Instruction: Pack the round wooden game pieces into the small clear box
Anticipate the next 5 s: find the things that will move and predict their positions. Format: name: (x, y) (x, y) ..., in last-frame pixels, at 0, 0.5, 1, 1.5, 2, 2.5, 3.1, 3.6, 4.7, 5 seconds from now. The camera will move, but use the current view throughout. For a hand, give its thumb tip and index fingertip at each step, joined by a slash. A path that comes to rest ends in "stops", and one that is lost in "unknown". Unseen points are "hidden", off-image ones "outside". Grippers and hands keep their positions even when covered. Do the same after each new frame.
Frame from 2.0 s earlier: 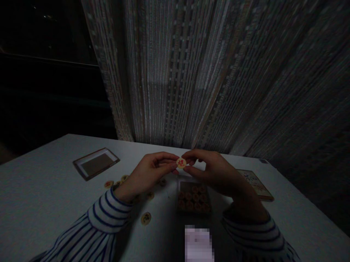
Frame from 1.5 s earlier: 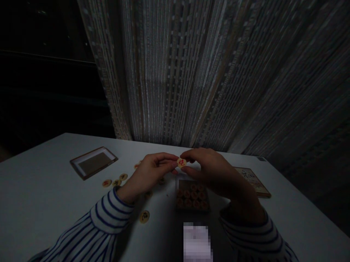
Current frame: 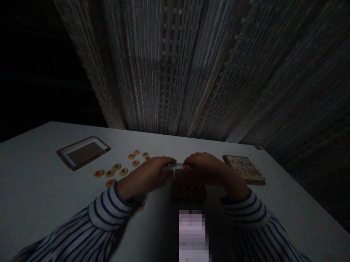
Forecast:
round wooden piece with red character: (186, 168) hidden hidden hidden hidden hidden (182, 176) stops
left hand: (170, 170)/(177, 162) (169, 174)/(175, 165) (168, 176)/(174, 167) (167, 177)/(175, 169) (168, 177)/(175, 170) (167, 178)/(175, 170) (167, 177)/(175, 169) (167, 177)/(174, 169) (155, 155)/(156, 159) (155, 156)/(156, 159)
right hand: (188, 170)/(185, 167) (185, 173)/(184, 174) (185, 174)/(185, 175) (185, 174)/(184, 175) (188, 175)/(186, 176) (186, 174)/(186, 175) (194, 174)/(189, 175) (194, 174)/(190, 175) (203, 159)/(199, 159) (203, 159)/(199, 159)

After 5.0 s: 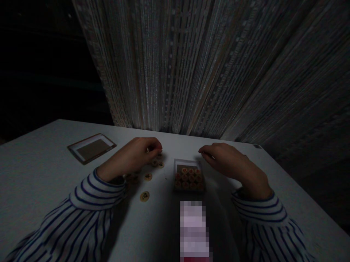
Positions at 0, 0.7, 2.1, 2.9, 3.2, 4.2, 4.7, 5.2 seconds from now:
round wooden piece with red character: (140, 159) (140, 159) (140, 159) hidden hidden hidden (141, 155) (145, 146)
left hand: (161, 150)/(161, 153) (160, 149)/(160, 151) (137, 136)/(140, 134) (138, 156)/(142, 151) (139, 157)/(143, 156) (140, 159)/(139, 162) (141, 156)/(140, 157) (145, 149)/(147, 145)
right hand: (205, 154)/(200, 155) (204, 155)/(200, 155) (165, 148)/(161, 145) (164, 150)/(160, 148) (164, 151)/(161, 150) (164, 152)/(162, 151) (164, 152)/(162, 151) (167, 152)/(164, 148)

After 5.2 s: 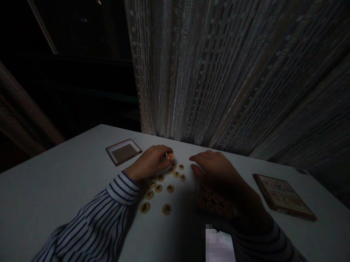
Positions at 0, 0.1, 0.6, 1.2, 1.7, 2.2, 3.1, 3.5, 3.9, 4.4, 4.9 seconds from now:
round wooden piece with red character: (170, 156) (172, 155) (177, 154) (186, 163) (197, 169) (213, 165) (212, 167) (213, 167) (213, 169) (211, 173) (205, 181)
left hand: (171, 159)/(173, 156) (173, 159)/(175, 154) (182, 160)/(179, 152) (190, 163)/(189, 160) (201, 168)/(195, 161) (214, 164)/(209, 159) (210, 163)/(210, 162) (211, 165)/(210, 165) (206, 167)/(205, 163) (197, 186)/(199, 180) (197, 190)/(201, 192)
right hand: (194, 167)/(190, 162) (195, 167)/(190, 162) (196, 166)/(192, 162) (210, 170)/(204, 164) (220, 172)/(212, 166) (225, 170)/(216, 165) (213, 172)/(206, 163) (211, 173)/(207, 165) (212, 175)/(207, 166) (212, 177)/(208, 173) (206, 183)/(205, 180)

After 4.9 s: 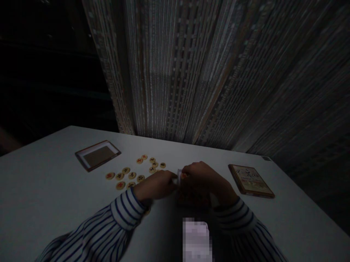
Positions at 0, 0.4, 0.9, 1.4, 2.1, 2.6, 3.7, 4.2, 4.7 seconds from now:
round wooden piece with red character: (183, 176) (183, 179) (181, 180) hidden hidden (182, 183) (182, 183) (182, 183) hidden
left hand: (174, 186)/(180, 187) (174, 187)/(179, 188) (173, 187)/(180, 187) (173, 187)/(182, 186) (173, 186)/(180, 185) (171, 174)/(171, 178) (165, 162)/(166, 163) (131, 163)/(134, 162) (107, 173)/(111, 173)
right hand: (185, 178)/(185, 176) (183, 178)/(184, 179) (183, 179)/(183, 180) (185, 179)/(183, 181) (186, 177)/(185, 177) (189, 165)/(188, 168) (184, 160)/(180, 157) (183, 158)/(179, 154) (170, 165)/(167, 163)

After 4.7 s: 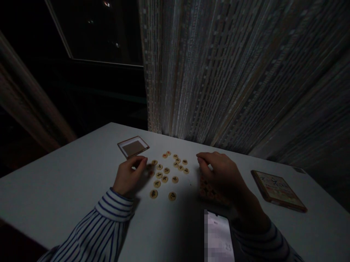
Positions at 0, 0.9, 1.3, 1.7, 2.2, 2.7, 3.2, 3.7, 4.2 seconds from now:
round wooden piece with red character: (150, 174) (150, 174) (152, 174) (152, 174) (151, 175) (151, 169) (150, 167) stops
left hand: (147, 160)/(148, 162) (151, 169)/(152, 165) (152, 173)/(155, 169) (152, 175)/(157, 171) (152, 175)/(156, 172) (151, 170)/(154, 164) (151, 169)/(152, 162) (152, 168)/(153, 161) (156, 168)/(155, 162)
right hand: (200, 160)/(196, 158) (190, 159)/(186, 157) (190, 161)/(186, 159) (189, 162)/(185, 160) (188, 163)/(184, 161) (187, 165)/(183, 163) stops

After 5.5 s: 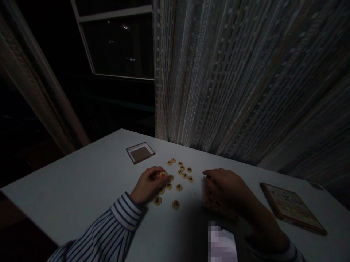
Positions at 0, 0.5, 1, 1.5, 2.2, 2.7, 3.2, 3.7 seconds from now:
round wooden piece with red character: (163, 175) (167, 174) (184, 173) (202, 173) (214, 167) (214, 168) (214, 169) (214, 175)
left hand: (168, 177)/(165, 173) (171, 174)/(169, 172) (187, 171)/(186, 169) (203, 171)/(203, 167) (217, 165)/(215, 164) (216, 166)/(217, 167) (210, 166)/(210, 164) (206, 178)/(208, 184)
right hand: (209, 179)/(202, 175) (218, 177)/(211, 172) (220, 177)/(213, 172) (218, 177)/(211, 171) (219, 174)/(213, 164) (215, 173)/(212, 166) (215, 172)/(212, 167) (217, 179)/(214, 174)

